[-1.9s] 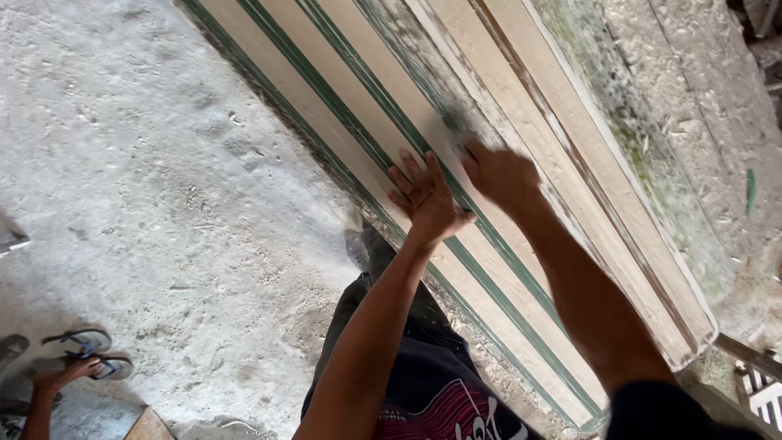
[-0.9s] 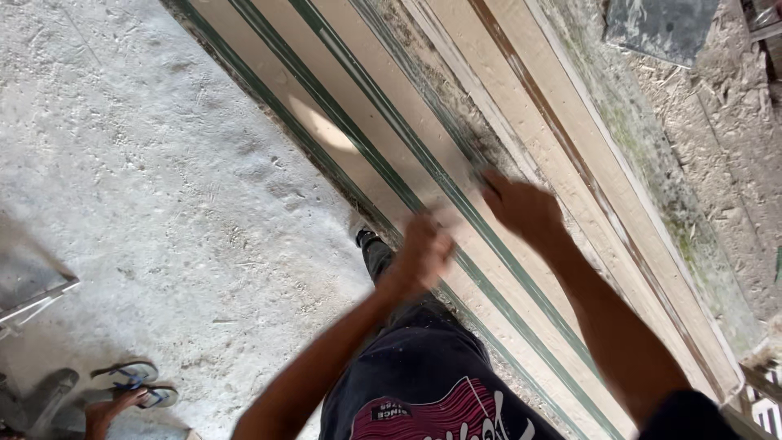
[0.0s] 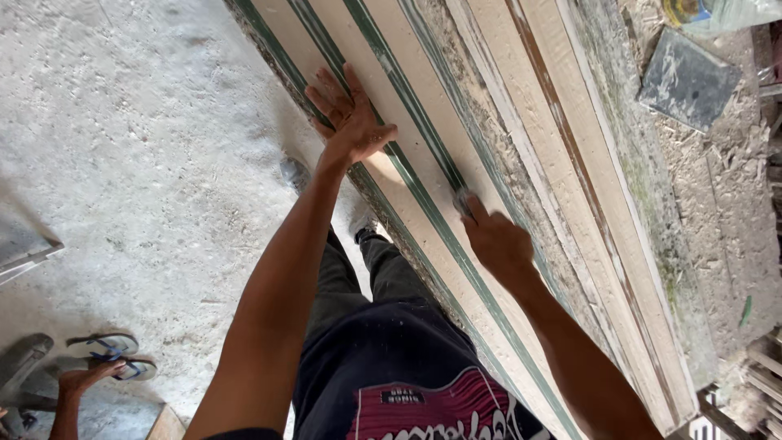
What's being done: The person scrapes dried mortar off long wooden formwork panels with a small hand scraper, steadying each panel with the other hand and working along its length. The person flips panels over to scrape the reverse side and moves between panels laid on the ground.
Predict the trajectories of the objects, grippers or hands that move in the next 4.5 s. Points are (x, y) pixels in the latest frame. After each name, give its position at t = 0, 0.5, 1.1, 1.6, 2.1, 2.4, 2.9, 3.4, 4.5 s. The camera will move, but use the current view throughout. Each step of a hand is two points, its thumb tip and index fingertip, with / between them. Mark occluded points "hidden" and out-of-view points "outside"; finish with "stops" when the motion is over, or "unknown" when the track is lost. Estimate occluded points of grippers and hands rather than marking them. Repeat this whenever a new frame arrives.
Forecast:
small metal hand scraper: (466, 204) (475, 206) (433, 125) outside (477, 114) outside outside outside (419, 10)
left hand: (398, 131)/(341, 66) (381, 65)/(307, 1) (367, 70)/outside (379, 78)/outside (389, 88)/(326, 9) (388, 90)/(324, 17) outside outside outside
right hand: (462, 216)/(468, 191) (473, 218)/(480, 197) (436, 142)/(443, 116) outside (468, 121)/(479, 103) outside outside outside (400, 3)/outside

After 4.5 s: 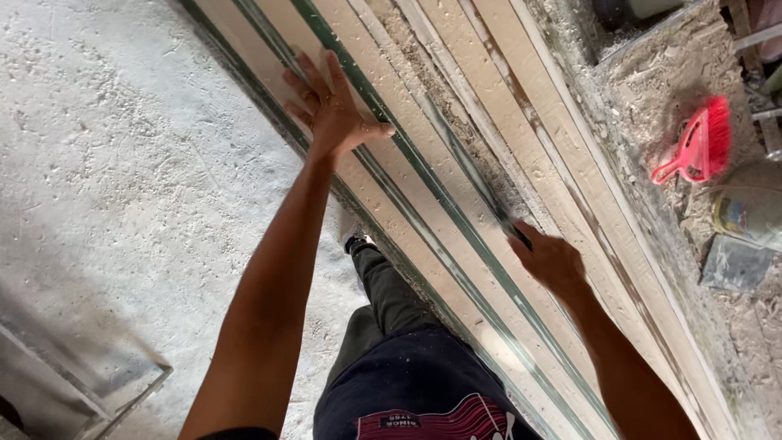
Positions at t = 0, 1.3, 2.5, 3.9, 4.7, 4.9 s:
small metal hand scraper: (516, 232) (456, 148) (434, 121) (357, 18) outside (354, 18)
left hand: (394, 135)/(323, 58) (344, 90)/(257, 3) (355, 100)/(273, 14) (358, 95)/(274, 15) (363, 99)/(280, 25) (364, 103)/(281, 24)
right hand: (504, 233)/(511, 213) (448, 155)/(454, 137) (422, 125)/(430, 114) (349, 22)/(362, 19) outside (334, 18)/(350, 1)

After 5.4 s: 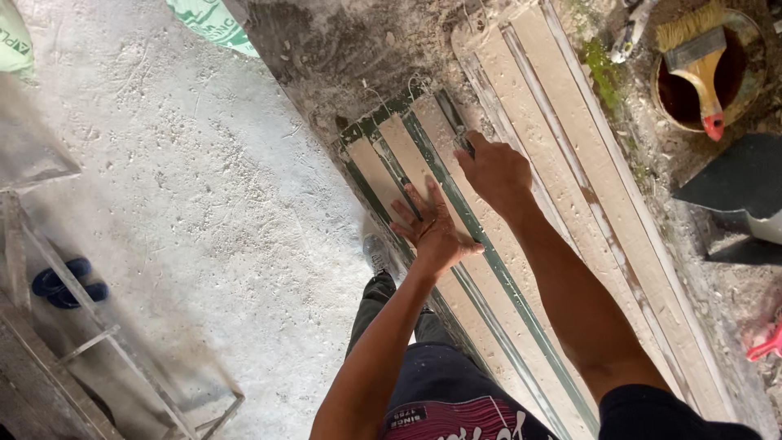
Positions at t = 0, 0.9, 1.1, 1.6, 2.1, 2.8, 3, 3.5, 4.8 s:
small metal hand scraper: (466, 143) (474, 137) (484, 167) (495, 189) (507, 209) (451, 98) (462, 99) (468, 126) (598, 391)
long green-striped formwork panel: (495, 293) (495, 293) (495, 293) (495, 293) (495, 293) (495, 293) (495, 293) (495, 293) (533, 394)
left hand: (486, 249)/(425, 183) (486, 252)/(424, 187) (487, 251)/(426, 186) (490, 252)/(430, 185) (491, 247)/(431, 183) (493, 244)/(429, 179) (490, 246)/(430, 179) (486, 246)/(425, 180) (522, 249)/(498, 228)
right hand: (453, 147)/(468, 130) (459, 138)/(467, 121) (473, 171)/(485, 152) (480, 193)/(493, 173) (491, 209)/(503, 186) (442, 108)/(452, 93) (444, 98)/(461, 108) (457, 121)/(460, 122) (589, 405)/(599, 403)

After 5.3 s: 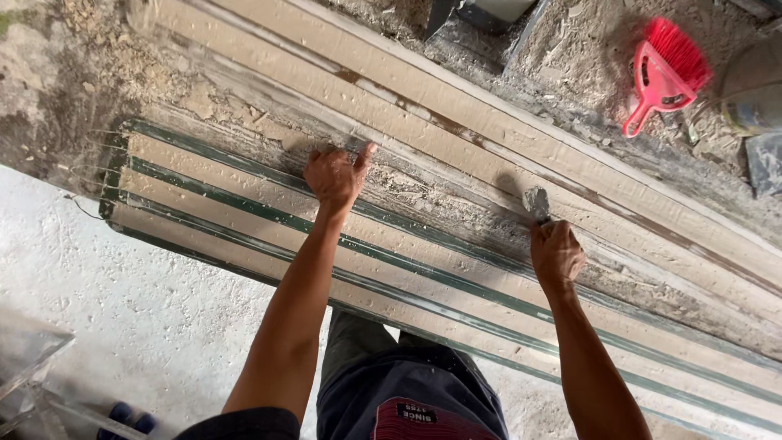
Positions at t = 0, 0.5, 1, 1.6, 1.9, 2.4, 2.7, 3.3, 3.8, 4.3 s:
small metal hand scraper: (540, 210) (533, 231) (499, 229) (496, 224) (353, 134) (303, 128) (357, 161) (318, 136) (251, 89) (201, 75)
long green-striped formwork panel: (440, 279) (423, 269) stops
left hand: (371, 141)/(349, 162) (335, 170)/(312, 146) (339, 167)/(325, 141) (322, 171)/(312, 140) (318, 163)/(307, 128) (263, 131)/(251, 99) (262, 129)/(246, 100) (192, 65)/(175, 38) (173, 51)/(173, 21) (173, 62)/(180, 39)
right hand: (531, 218)/(551, 229) (547, 256)/(538, 228) (517, 250)/(505, 225) (500, 246)/(495, 213) (372, 159)/(365, 135) (341, 149)/(317, 133) (374, 184)/(359, 162) (329, 158)/(326, 129) (273, 119)/(261, 83) (228, 105)/(218, 74)

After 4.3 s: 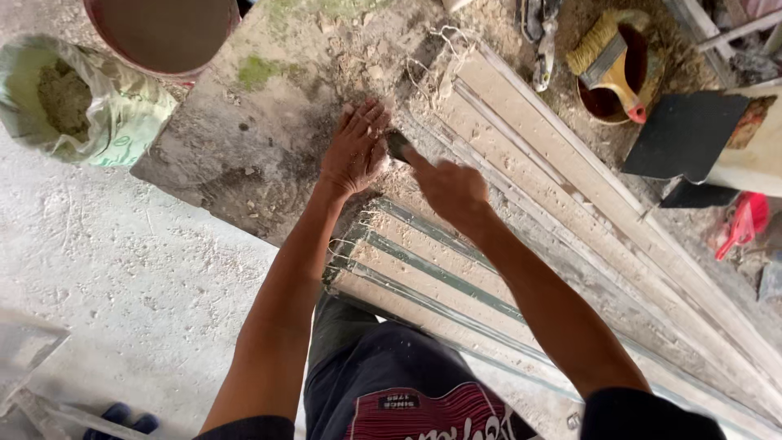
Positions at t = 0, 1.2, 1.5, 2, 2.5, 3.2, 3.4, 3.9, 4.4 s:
small metal hand scraper: (400, 147) (460, 216) (384, 173) (403, 117) (505, 269) (565, 306) (630, 343) (616, 344) (651, 368)
left hand: (389, 137)/(390, 111) (368, 155)/(366, 121) (365, 162)/(364, 131) (360, 167)/(353, 164) (328, 215)/(319, 194) (463, 294)/(468, 273) (482, 310)/(487, 291) (548, 321)/(558, 307) (614, 355)/(613, 342)
right hand: (424, 182)/(415, 149) (474, 237)/(462, 211) (414, 192)/(394, 175) (414, 149)/(404, 117) (504, 265)/(480, 269) (573, 297)/(578, 298) (624, 325)/(618, 324) (619, 333)/(620, 332) (663, 361)/(656, 359)

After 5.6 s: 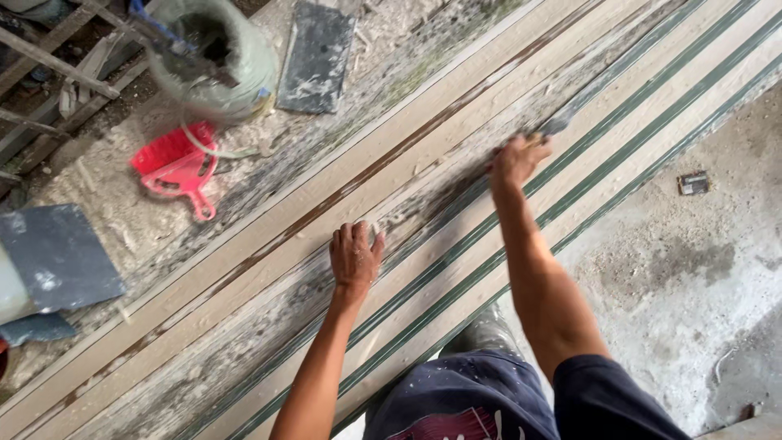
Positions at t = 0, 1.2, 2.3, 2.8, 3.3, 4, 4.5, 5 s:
small metal hand scraper: (549, 130) (568, 74) outside outside outside outside outside (574, 91)
long brown-striped formwork panel with white rim: (330, 199) (330, 199) (410, 156) (428, 155) (445, 143) (448, 123) (385, 104) (385, 104)
left hand: (385, 235)/(366, 226) (420, 265)/(393, 251) (454, 121)/(466, 140) (468, 131)/(472, 143) (467, 134)/(468, 145) (461, 124)/(475, 144) (466, 97)/(477, 117) (444, 260)/(457, 276)
right hand: (517, 131)/(547, 127) (549, 63)/(561, 59) outside outside outside outside (610, 14)/(605, 12) (564, 104)/(568, 112)

